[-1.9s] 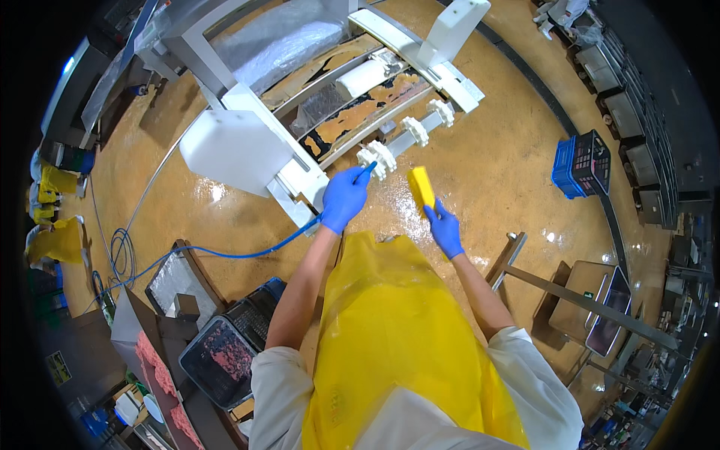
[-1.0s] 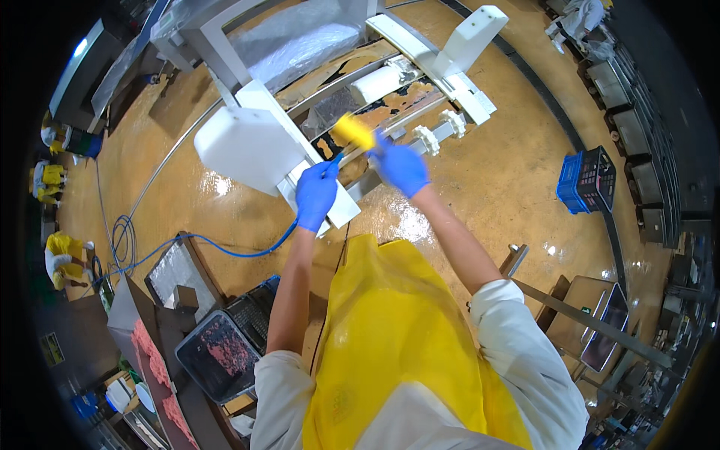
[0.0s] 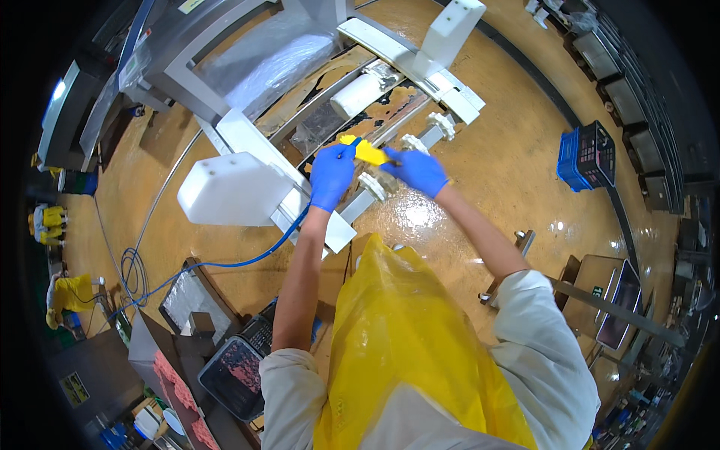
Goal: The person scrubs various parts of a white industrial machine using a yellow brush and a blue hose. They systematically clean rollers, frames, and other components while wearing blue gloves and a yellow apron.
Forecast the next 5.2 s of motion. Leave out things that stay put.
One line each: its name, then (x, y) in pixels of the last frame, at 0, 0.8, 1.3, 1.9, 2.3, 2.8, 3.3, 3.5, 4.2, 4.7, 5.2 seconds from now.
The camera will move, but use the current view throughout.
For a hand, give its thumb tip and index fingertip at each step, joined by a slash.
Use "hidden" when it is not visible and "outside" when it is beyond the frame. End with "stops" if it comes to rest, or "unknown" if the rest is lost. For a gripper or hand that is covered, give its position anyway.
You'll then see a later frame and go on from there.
yellow scrub brush: (374, 155) (435, 104) (423, 111) (466, 127) (447, 149) (448, 120) (378, 131) (417, 100) (375, 164) (398, 134) (387, 194)
blue hose: (279, 243) (280, 243) (303, 219) (329, 201) (334, 205) (310, 221) (288, 233) (281, 234) (269, 273) (269, 296) (267, 311)
left hand: (355, 148)/(354, 156) (361, 165)/(361, 170) (393, 143)/(389, 150) (434, 134)/(426, 135) (438, 134)/(430, 136) (405, 131)/(400, 135) (369, 134)/(366, 145) (357, 141)/(355, 149) (324, 188)/(323, 193) (314, 214)/(312, 216) (320, 241)/(318, 244)
right hand: (393, 163)/(398, 149) (436, 108)/(432, 106) (440, 105)/(437, 104) (480, 143)/(479, 138) (463, 161)/(463, 154) (459, 137)/(459, 132) (408, 126)/(407, 125) (420, 119)/(420, 119) (393, 160)/(391, 155) (400, 138)/(401, 133) (406, 203)/(406, 191)

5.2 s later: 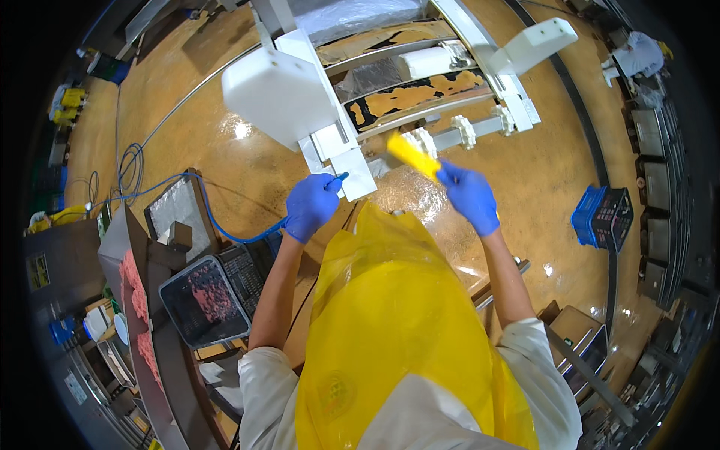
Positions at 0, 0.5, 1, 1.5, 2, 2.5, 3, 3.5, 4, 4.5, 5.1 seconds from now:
yellow scrub brush: (421, 161) (436, 151) (447, 188) (497, 165) (482, 124) (468, 159) (490, 176) (489, 135) (466, 150) (479, 189) (466, 193)
blue hose: (259, 236) (294, 207) (302, 199) (322, 186) (334, 182) (333, 177) (298, 173) (287, 175) (299, 173) stops
white plastic sprocket: (503, 119) (503, 119) (503, 119) (503, 119) (489, 121) (474, 124) stops
left hand: (341, 182)/(336, 184) (398, 168)/(393, 167) (414, 153)/(409, 156) (452, 142)/(444, 144) (458, 136)/(451, 138) (465, 131)/(459, 133) (428, 150)/(425, 150) (433, 153)/(424, 158) (437, 164)/(426, 167) (418, 172)/(408, 174) (417, 180)/(409, 181)
right hand: (438, 175)/(439, 165) (448, 180)/(451, 169) (460, 203)/(461, 196) (501, 183)/(502, 179) (488, 147)/(493, 142) (465, 178)/(458, 194) (485, 187)/(483, 211) (485, 146)/(484, 150) (461, 161)/(462, 159) (469, 196)/(468, 197) (459, 207)/(460, 208)

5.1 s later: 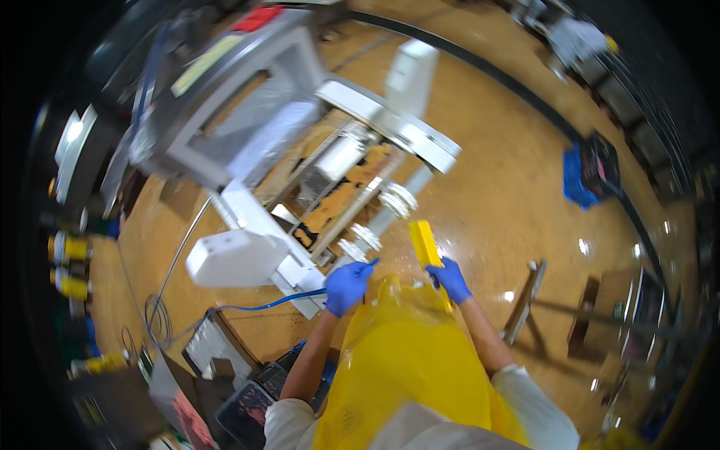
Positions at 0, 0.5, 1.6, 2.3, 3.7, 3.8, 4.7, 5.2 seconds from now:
yellow scrub brush: (428, 252) (433, 246) (451, 256) (444, 255) (437, 254) (437, 254) (419, 240) (427, 240)
blue hose: (278, 301) (285, 347) (291, 337) stops
left hand: (371, 270)/(367, 272) (365, 290)/(362, 299) (361, 284)/(360, 288) (372, 286)/(369, 291) (386, 295)/(385, 296) (386, 295)/(385, 296) (388, 282)/(386, 288) (392, 280)/(389, 287)
right hand: (426, 268)/(429, 267) (427, 261)/(430, 263) (441, 265)/(445, 266) (435, 263)/(435, 262) (428, 266)/(429, 265) (428, 267)/(428, 265) (412, 245)/(412, 244) (419, 246)/(418, 244)

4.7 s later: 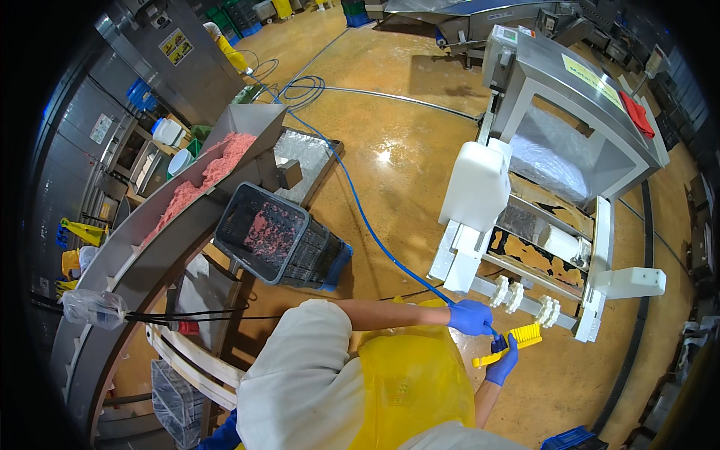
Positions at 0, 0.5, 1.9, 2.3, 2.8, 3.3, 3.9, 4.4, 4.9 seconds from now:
yellow scrub brush: (516, 341) (518, 347) (507, 356) (507, 356) (503, 355) (504, 376) (501, 371) (503, 351) (515, 337)
blue hose: (393, 259) (396, 258) (418, 247) (423, 252) (425, 268) (417, 250) (413, 262) (389, 252) (398, 252)
left hand: (488, 334)/(479, 332) (487, 336)/(477, 334) (472, 333)/(467, 329) (476, 348)/(472, 343) (460, 320)/(458, 315) (472, 312)/(467, 308) (476, 315)/(471, 313) (482, 317)/(476, 315) (475, 304)/(471, 305)
right hand: (512, 336)/(510, 335) (512, 343)/(511, 340) (500, 353)/(498, 352) (499, 354)/(496, 352) (493, 353)/(493, 350) (497, 369)/(495, 368) (491, 367)/(490, 367) (504, 358)/(494, 356) (501, 333)/(497, 336)

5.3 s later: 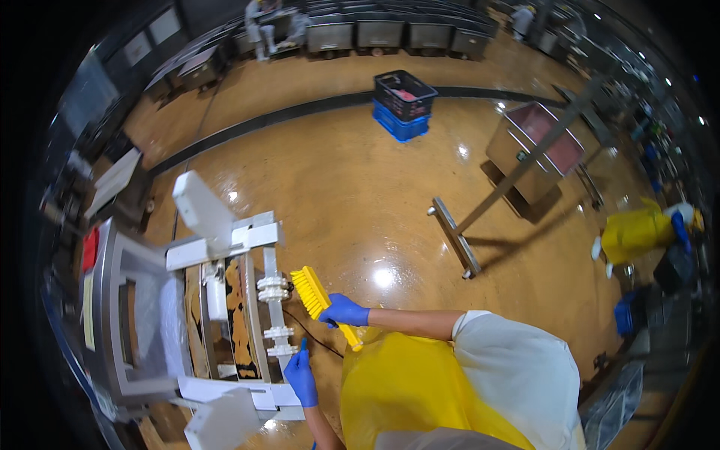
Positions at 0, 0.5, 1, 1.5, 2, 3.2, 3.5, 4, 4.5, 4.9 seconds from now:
yellow scrub brush: (316, 299) (326, 289) (310, 301) (305, 302) (310, 292) (257, 326) (281, 305) (296, 286) (302, 275) (281, 276)
blue hose: (304, 343) (308, 434) (311, 447) (320, 444) (310, 443) (301, 440) (303, 441) (283, 420) (287, 417) (280, 407)
left hand: (305, 353)/(310, 358) (317, 347)/(320, 348) (311, 359)/(314, 359) (314, 350)/(320, 353) (317, 348)/(322, 349) (289, 364)/(292, 365) (283, 366)/(288, 367) (271, 331)/(275, 331) (271, 319)/(273, 323) (269, 315)/(272, 319)
right hand: (321, 318)/(323, 315) (328, 306)/(329, 306) (315, 317)/(314, 316) (306, 314)/(308, 316) (312, 306)/(312, 301) (275, 335)/(265, 308) (297, 314)/(283, 291) (300, 288)/(294, 269) (308, 285)/(308, 270) (297, 277)/(298, 269)

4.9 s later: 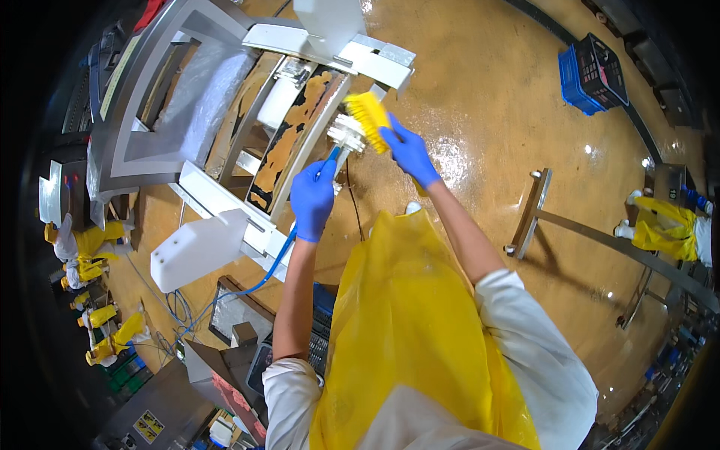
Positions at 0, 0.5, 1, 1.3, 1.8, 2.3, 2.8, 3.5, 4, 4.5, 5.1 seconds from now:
yellow scrub brush: (374, 125) (403, 153) (360, 104) (386, 136) (382, 140) (361, 163) (386, 177) (383, 167) (359, 148) (327, 132) (318, 193)
blue hose: (271, 270) (290, 247) (302, 218) (306, 221) (312, 216) (309, 243) (300, 278) (297, 279) (292, 281) (300, 270) (310, 304)
left hand: (331, 165)/(330, 168) (334, 170)/(328, 174) (338, 151)/(331, 158) (347, 165)/(340, 172) (351, 166)/(343, 172) (346, 193)/(339, 199) (351, 214)/(346, 217) (353, 206)/(355, 208) (333, 208)/(338, 210) (344, 181)/(353, 183) (329, 242)/(337, 247)
right hand: (390, 140)/(397, 130) (401, 152)/(401, 137) (375, 123)/(371, 108) (402, 148)/(397, 136) (404, 148)/(396, 136) (393, 181)/(385, 165) (397, 195)/(392, 171) (390, 183)/(387, 158) (368, 159)/(367, 132) (331, 132)/(323, 120) (337, 197)/(328, 181)

